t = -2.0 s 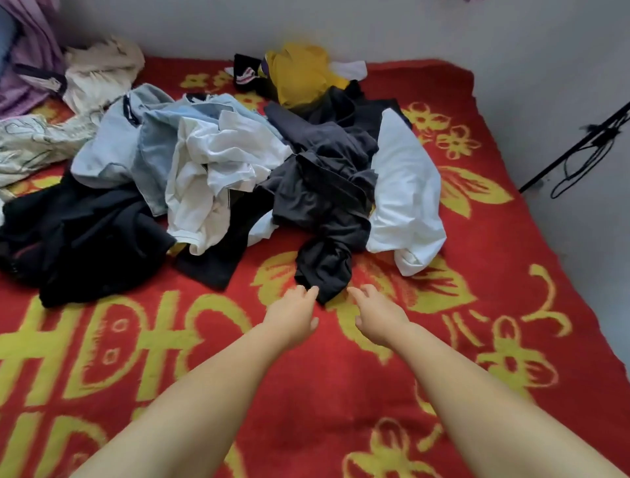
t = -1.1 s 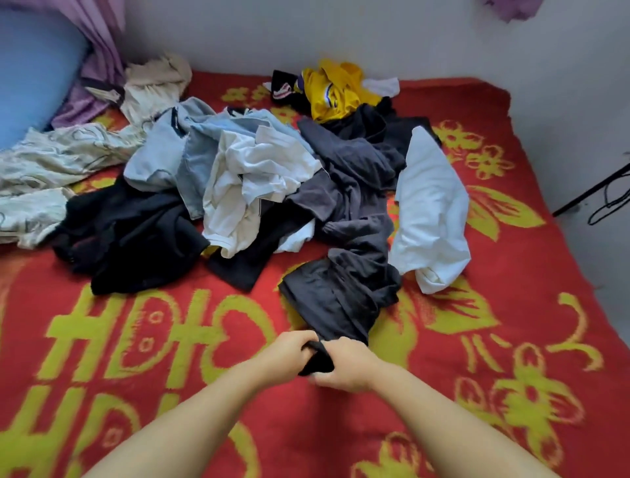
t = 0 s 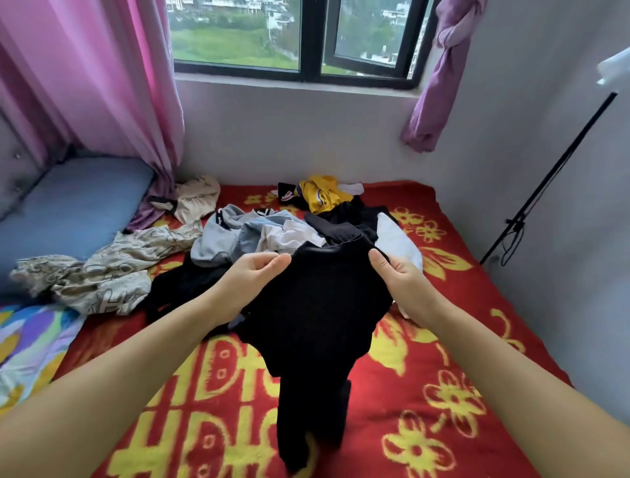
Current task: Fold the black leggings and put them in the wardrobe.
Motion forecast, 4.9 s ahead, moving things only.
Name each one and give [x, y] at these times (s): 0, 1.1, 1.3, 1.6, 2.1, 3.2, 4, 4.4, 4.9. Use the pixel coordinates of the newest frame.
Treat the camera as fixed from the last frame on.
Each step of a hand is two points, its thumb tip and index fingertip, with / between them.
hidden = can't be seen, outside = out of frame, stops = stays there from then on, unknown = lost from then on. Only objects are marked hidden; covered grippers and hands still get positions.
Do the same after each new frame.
black leggings: [317, 325] [322, 300] [333, 277] [331, 292] [332, 324] [275, 328] [277, 294] [289, 284] [297, 247]
left hand: [296, 254]/[289, 275] [253, 235]/[261, 230] [214, 178]/[228, 185] [242, 188]/[248, 205] [330, 185]/[331, 184] [349, 187]/[323, 211] [309, 168]/[283, 196] [259, 171]/[261, 176] [243, 118]/[244, 126]
right hand: [365, 248]/[363, 270] [412, 216]/[406, 218] [442, 217]/[412, 220] [417, 190]/[410, 208] [335, 224]/[316, 206] [307, 323]/[294, 324] [351, 290]/[363, 311] [411, 280]/[418, 285] [421, 201]/[422, 196]

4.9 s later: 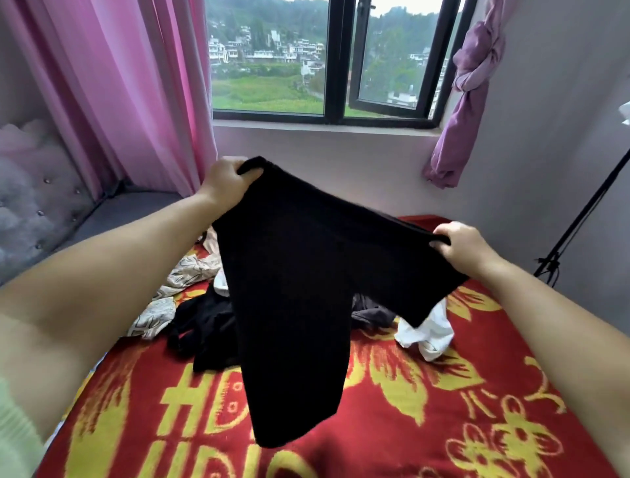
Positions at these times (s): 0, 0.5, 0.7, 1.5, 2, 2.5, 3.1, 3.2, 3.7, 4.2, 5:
black leggings: [307, 286] [349, 350] [339, 434] [337, 440] [331, 403] [331, 402] [339, 462] [338, 461] [337, 437] [336, 420] [336, 417]
left hand: [261, 170]/[262, 176] [323, 385]/[335, 359] outside outside [312, 402]/[293, 379] [303, 455]/[301, 461] outside outside outside [330, 401]/[324, 378] [321, 439]/[315, 420]
right hand: [431, 245]/[432, 240] [477, 334]/[463, 325] [479, 436]/[464, 428] outside [362, 419]/[367, 401] [374, 440]/[378, 425] outside outside outside [342, 405]/[340, 382] [345, 431]/[344, 409]

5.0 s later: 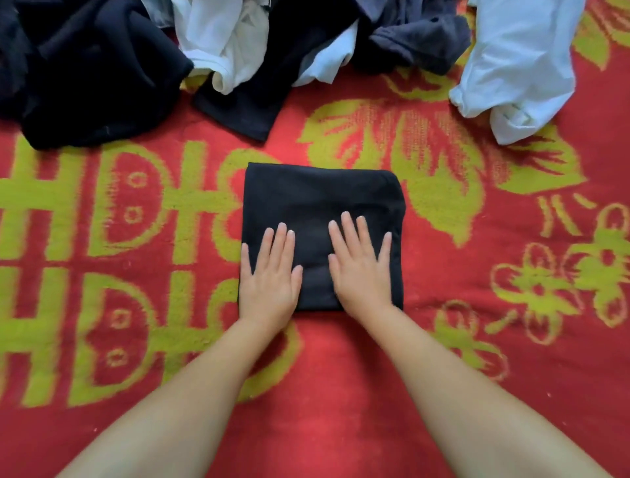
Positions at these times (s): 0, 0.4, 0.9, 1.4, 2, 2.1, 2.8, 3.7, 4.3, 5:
black leggings: [322, 238] [322, 242] [323, 232] outside hidden hidden hidden outside outside outside
left hand: [295, 270]/[285, 240] [278, 324]/[293, 275] [260, 264]/[303, 222] outside unknown
right hand: [335, 258]/[336, 225] [353, 338]/[327, 282] [370, 261]/[333, 223] outside unknown

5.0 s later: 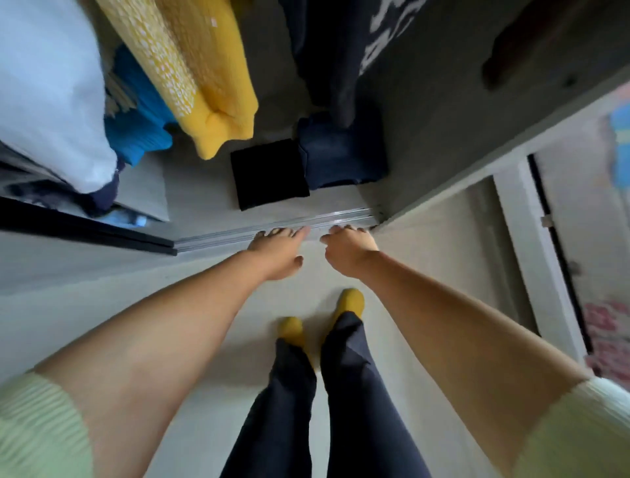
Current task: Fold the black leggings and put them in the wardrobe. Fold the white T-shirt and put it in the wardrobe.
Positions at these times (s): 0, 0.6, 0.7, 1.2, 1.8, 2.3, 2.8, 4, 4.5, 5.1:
left hand: [300, 255]/[307, 220] [609, 359]/outside outside outside outside outside outside outside unknown
right hand: [333, 244]/[323, 238] outside outside outside outside outside outside outside unknown

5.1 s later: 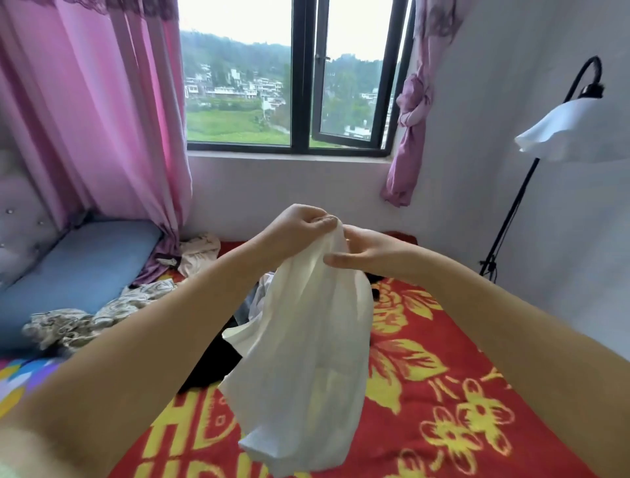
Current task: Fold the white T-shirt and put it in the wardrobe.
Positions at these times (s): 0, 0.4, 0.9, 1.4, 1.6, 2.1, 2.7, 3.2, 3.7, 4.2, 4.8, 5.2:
white sleeveless T-shirt: [307, 350] [339, 321] [355, 312] [372, 332] [346, 334] [364, 330] [392, 297] [385, 302] [335, 303] [382, 310] [361, 322] [331, 308]
left hand: [336, 218]/[338, 235] [311, 239]/[296, 250] [376, 215]/[367, 208] [344, 215]/[340, 226] [383, 230]/[374, 233] [349, 201]/[357, 210] [373, 298]/[369, 301] [314, 270]/[328, 273] [394, 192]/[400, 185] [317, 260]/[316, 261] [316, 214]/[309, 234] [364, 190]/[373, 198]
right hand: [324, 256]/[318, 242] [376, 212]/[375, 223] [378, 199]/[382, 209] [413, 237]/[405, 227] [364, 253]/[355, 233] [369, 230]/[369, 230] [431, 143]/[429, 150] [406, 186]/[406, 191] [393, 185]/[388, 202] [419, 148]/[416, 160] [440, 211]/[438, 226] [352, 196]/[351, 205]

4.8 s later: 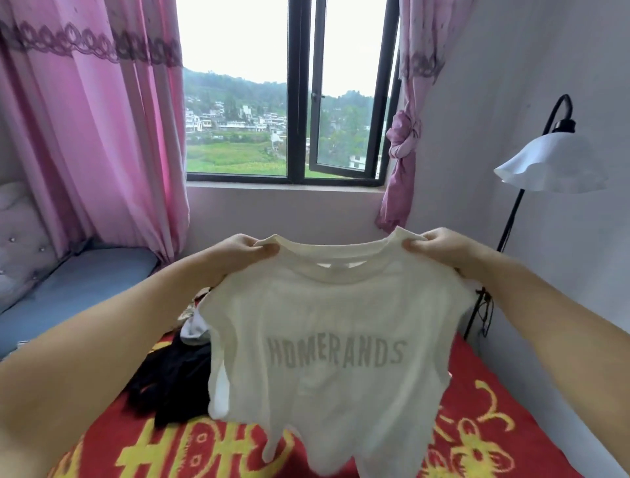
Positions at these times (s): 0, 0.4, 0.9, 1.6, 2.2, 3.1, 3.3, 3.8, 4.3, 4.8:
white sleeveless T-shirt: [337, 355] [305, 340] [330, 346] [372, 332] [408, 278] outside outside outside outside outside
left hand: [279, 245]/[274, 265] [322, 223]/[332, 230] [311, 256]/[310, 248] [352, 247]/[352, 249] [378, 196]/[375, 200] outside outside outside outside outside
right hand: [401, 243]/[402, 258] [305, 229]/[309, 237] [345, 237]/[326, 234] [431, 245]/[433, 257] [475, 205]/[465, 209] outside outside outside outside outside

